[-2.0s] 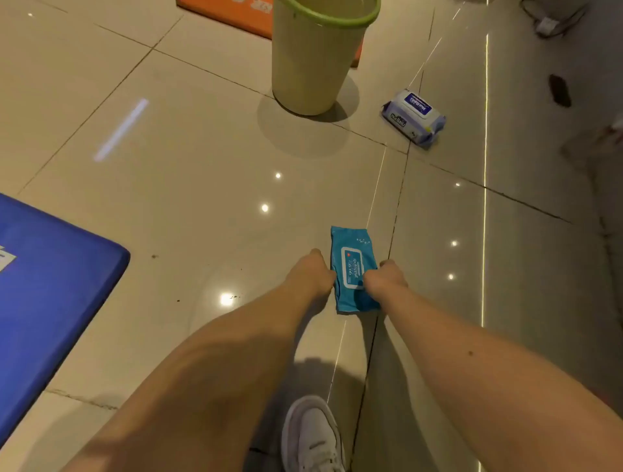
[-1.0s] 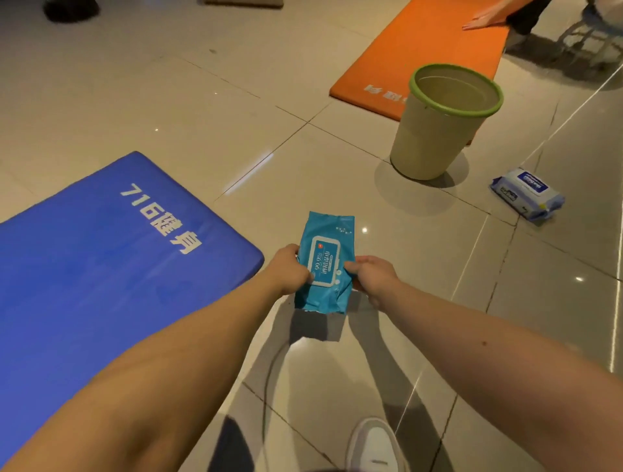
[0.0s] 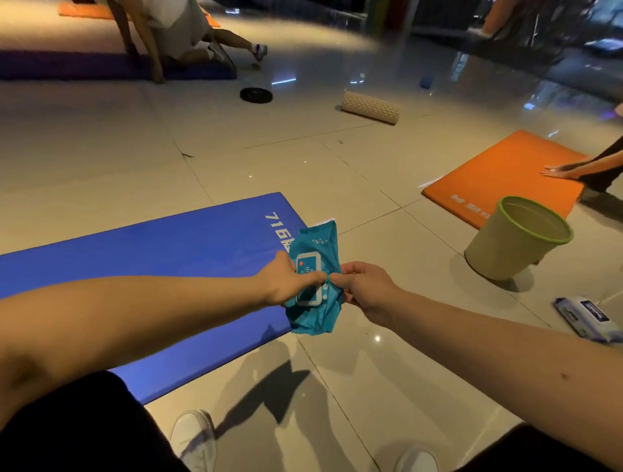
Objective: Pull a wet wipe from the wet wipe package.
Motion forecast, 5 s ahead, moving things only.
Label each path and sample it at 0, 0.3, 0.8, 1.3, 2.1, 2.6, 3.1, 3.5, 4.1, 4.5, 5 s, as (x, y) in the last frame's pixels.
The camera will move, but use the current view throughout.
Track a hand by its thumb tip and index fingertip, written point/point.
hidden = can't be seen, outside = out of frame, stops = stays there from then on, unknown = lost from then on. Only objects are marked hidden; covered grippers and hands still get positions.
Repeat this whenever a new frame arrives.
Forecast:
teal wet wipe package: (314, 278) (304, 285) (313, 293) (310, 286) (311, 283) (298, 277) (300, 283) (303, 281) (307, 270) (312, 262) (313, 265)
left hand: (324, 275)/(312, 283) (312, 280)/(304, 284) (299, 282)/(293, 281) (291, 278)/(289, 271) (294, 277)/(295, 269) (281, 267)/(279, 263) (284, 269)/(282, 264) (285, 269)/(284, 263) (289, 261)/(289, 256) (296, 255)/(297, 250) (296, 254)/(294, 251)
right hand: (331, 280)/(335, 280) (325, 287)/(327, 287) (333, 292)/(338, 292) (313, 288)/(316, 269) (313, 284)/(315, 272) (304, 293)/(309, 292) (301, 282)/(312, 296) (305, 277)/(305, 278) (313, 270)/(315, 266) (322, 261)/(320, 261) (319, 264)/(325, 266)

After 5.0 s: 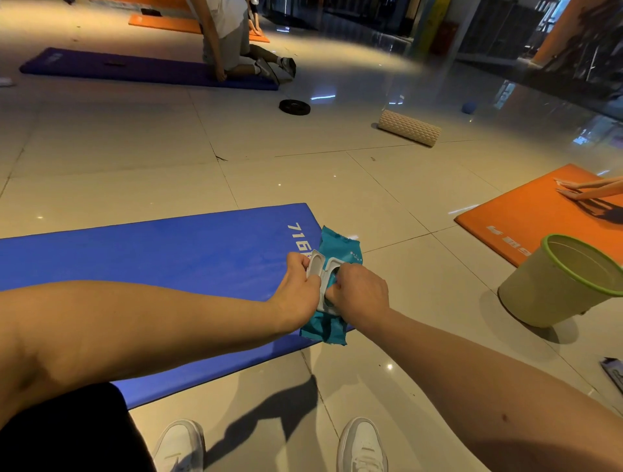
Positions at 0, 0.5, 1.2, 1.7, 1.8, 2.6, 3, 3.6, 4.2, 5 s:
teal wet wipe package: (331, 285) (324, 285) (323, 283) (323, 284) (322, 283) (323, 285) (321, 281) (323, 289) (319, 289) (321, 282)
left hand: (314, 272)/(312, 267) (304, 270)/(304, 266) (300, 269)/(301, 263) (303, 269)/(305, 263) (304, 270)/(306, 264) (304, 269)/(304, 264) (298, 266)/(300, 262) (304, 275)/(305, 267) (304, 263)/(306, 268) (299, 268)/(301, 265)
right hand: (338, 285)/(343, 288) (341, 279)/(342, 281) (344, 282)/(347, 284) (333, 281)/(331, 280) (330, 279)/(333, 283) (333, 287)/(337, 290) (340, 284)/(341, 289) (329, 278)/(333, 282) (331, 278)/(337, 279) (323, 277)/(323, 283)

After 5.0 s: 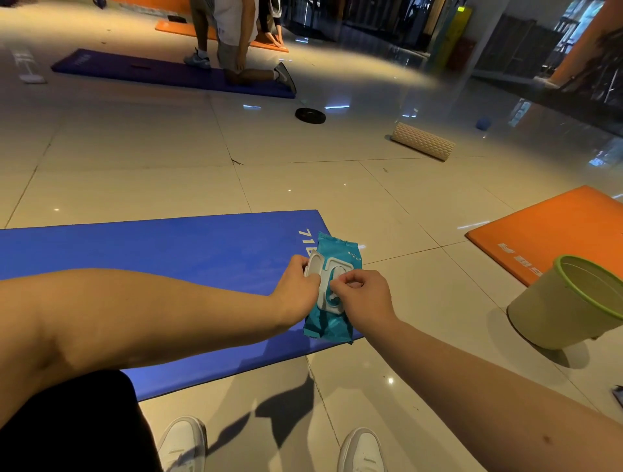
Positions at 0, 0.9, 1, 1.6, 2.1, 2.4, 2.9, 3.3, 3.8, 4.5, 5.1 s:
teal wet wipe package: (333, 288) (324, 288) (322, 285) (319, 293) (320, 296) (319, 295) (327, 301) (320, 304) (318, 299) stops
white wet wipe: (336, 290) (331, 282) (332, 282) (323, 294) (323, 291) (324, 286) (328, 295) (319, 303) (320, 294) (330, 290) (332, 287)
left hand: (312, 273)/(314, 270) (314, 275)/(306, 261) (311, 273)/(303, 259) (312, 279)/(301, 266) (315, 280)/(305, 267) (312, 260)/(306, 269) (309, 287)/(314, 282) (327, 285)/(309, 286) (305, 283)/(297, 275) (296, 288)/(292, 278) (320, 277)/(300, 279)
right hand: (335, 283)/(335, 289) (347, 284)/(347, 279) (349, 283)/(350, 282) (343, 285)/(342, 286) (331, 281)/(326, 264) (336, 284)/(330, 287) (342, 286)/(340, 291) (331, 298)/(326, 303) (333, 295)/(328, 298) (335, 295)/(341, 289) (335, 296)/(338, 285)

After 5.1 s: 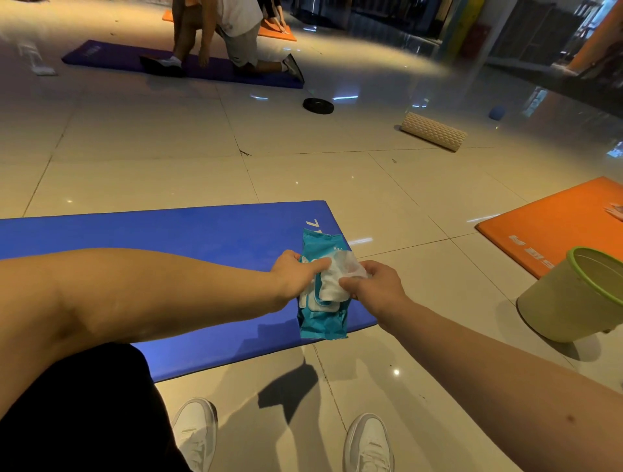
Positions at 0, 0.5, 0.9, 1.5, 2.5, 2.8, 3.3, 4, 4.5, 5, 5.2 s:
teal wet wipe package: (324, 285) (310, 282) (313, 286) (340, 297) (332, 294) (336, 289) (336, 291) (351, 302) (348, 303) (344, 297) (342, 295)
white wet wipe: (341, 274) (338, 277) (338, 281) (355, 295) (379, 313) (379, 320) (379, 322) (390, 335) (389, 321) (392, 321) (394, 323)
left hand: (329, 264)/(308, 266) (296, 274)/(291, 261) (298, 275)/(293, 266) (328, 274)/(324, 271) (328, 289)/(314, 273) (330, 282)/(314, 268) (337, 288)/(325, 273) (330, 298)/(336, 283) (326, 295)/(333, 280) (320, 293)/(328, 275) (319, 289)/(326, 274)
right hand: (343, 283)/(347, 273) (370, 285)/(371, 281) (366, 275)/(360, 276) (343, 292)/(366, 279) (346, 287)/(363, 274) (350, 307)/(352, 283) (345, 299)/(352, 295) (348, 302)/(368, 298) (349, 288)/(360, 294) (369, 292)/(369, 293) (363, 305)/(362, 288)

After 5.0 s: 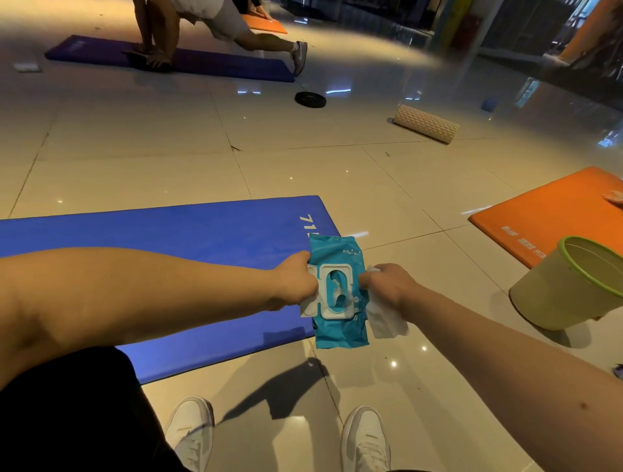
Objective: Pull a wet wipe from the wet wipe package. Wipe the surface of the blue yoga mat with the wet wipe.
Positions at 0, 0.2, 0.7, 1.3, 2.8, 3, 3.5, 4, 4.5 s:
teal wet wipe package: (338, 291) (336, 289) (342, 291) (326, 282) (499, 404) (521, 420) (498, 432) stops
white wet wipe: (385, 314) (387, 316) (375, 317) (366, 311) (512, 445) (531, 462) (486, 387) (411, 340) (338, 282)
left hand: (313, 288)/(320, 270) (312, 284)/(318, 268) (319, 255)/(331, 269) (326, 272)/(312, 259) (475, 396)/(476, 390) (499, 416)/(494, 406) (500, 367)/(487, 381) (415, 320)/(401, 312) (314, 275)/(315, 258)
right hand: (361, 286)/(362, 286) (355, 299)/(354, 282) (340, 286)/(358, 284) (341, 277)/(344, 281) (511, 409)/(516, 414) (542, 437)/(542, 440) (494, 356)/(499, 369) (422, 339)/(417, 336) (365, 280)/(364, 266)

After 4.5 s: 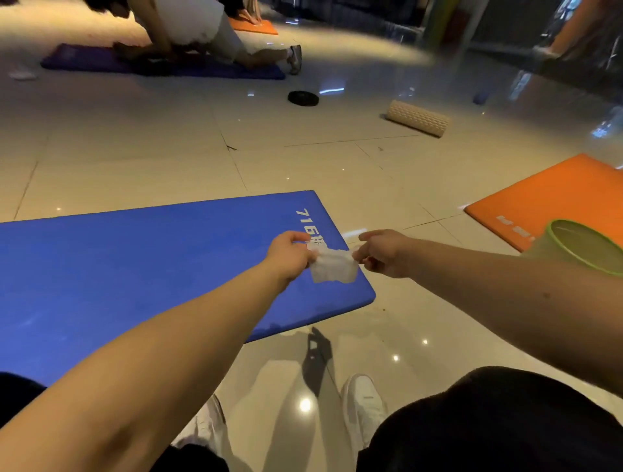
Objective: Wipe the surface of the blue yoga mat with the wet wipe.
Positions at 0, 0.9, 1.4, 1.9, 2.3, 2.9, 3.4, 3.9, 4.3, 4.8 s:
white wet wipe: (333, 265) (331, 286) (353, 282) (351, 288) (348, 287) (361, 281) (351, 280) (320, 288) (353, 271) (339, 269)
left hand: (310, 258)/(311, 243) (325, 279)/(322, 280) (316, 307)/(305, 289) (309, 315)/(305, 288) (306, 319)/(290, 286) (307, 321)/(291, 291) stops
right hand: (359, 261)/(357, 250) (333, 287)/(334, 281) (359, 293)/(352, 285) (342, 313)/(343, 293) (333, 311)/(338, 294) (356, 296)/(361, 286) (351, 296)/(354, 284) (323, 306)/(325, 291) (341, 286)/(351, 275) (338, 285)/(343, 273)

